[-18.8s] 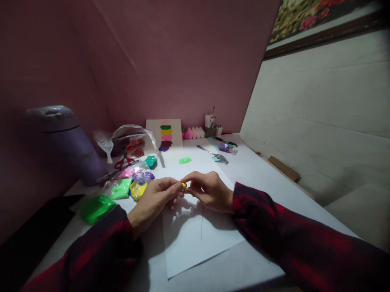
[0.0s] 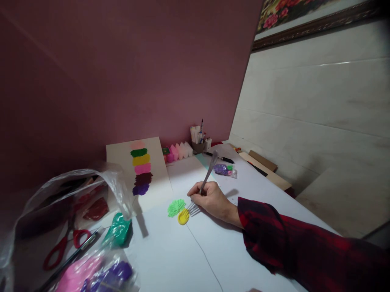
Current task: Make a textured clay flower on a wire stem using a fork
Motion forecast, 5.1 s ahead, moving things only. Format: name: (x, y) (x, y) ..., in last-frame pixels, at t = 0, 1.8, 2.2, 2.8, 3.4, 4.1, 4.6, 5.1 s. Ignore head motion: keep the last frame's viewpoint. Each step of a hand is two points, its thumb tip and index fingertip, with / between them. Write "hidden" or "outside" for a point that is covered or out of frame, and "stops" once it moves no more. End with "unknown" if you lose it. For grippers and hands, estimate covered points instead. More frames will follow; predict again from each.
metal fork: (205, 182) (215, 182) (232, 213) (121, 232) (142, 218) (145, 214) (145, 213) (138, 218)
right hand: (193, 197)/(190, 198) (194, 189)/(189, 191) unknown

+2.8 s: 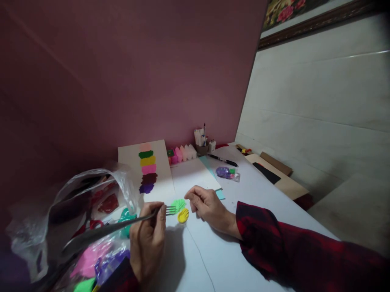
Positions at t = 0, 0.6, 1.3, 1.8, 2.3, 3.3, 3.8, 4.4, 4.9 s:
metal fork: (125, 224) (145, 213) (148, 210) (148, 209) (141, 214) (151, 219) (145, 212) (142, 215) (145, 216)
left hand: (164, 208)/(166, 211) (168, 210)/(170, 215) (170, 210)/(170, 215) (165, 211)/(166, 214) (165, 212)/(169, 214) (174, 217)/(174, 220) (164, 218)/(165, 218) (169, 212)/(170, 215) (171, 213)/(171, 217)

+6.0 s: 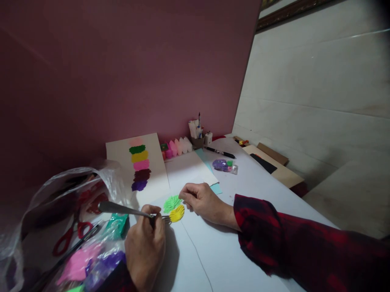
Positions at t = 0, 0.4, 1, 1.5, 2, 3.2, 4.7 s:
metal fork: (135, 212) (136, 211) (136, 211) (134, 211) (126, 214) (138, 206) (145, 208)

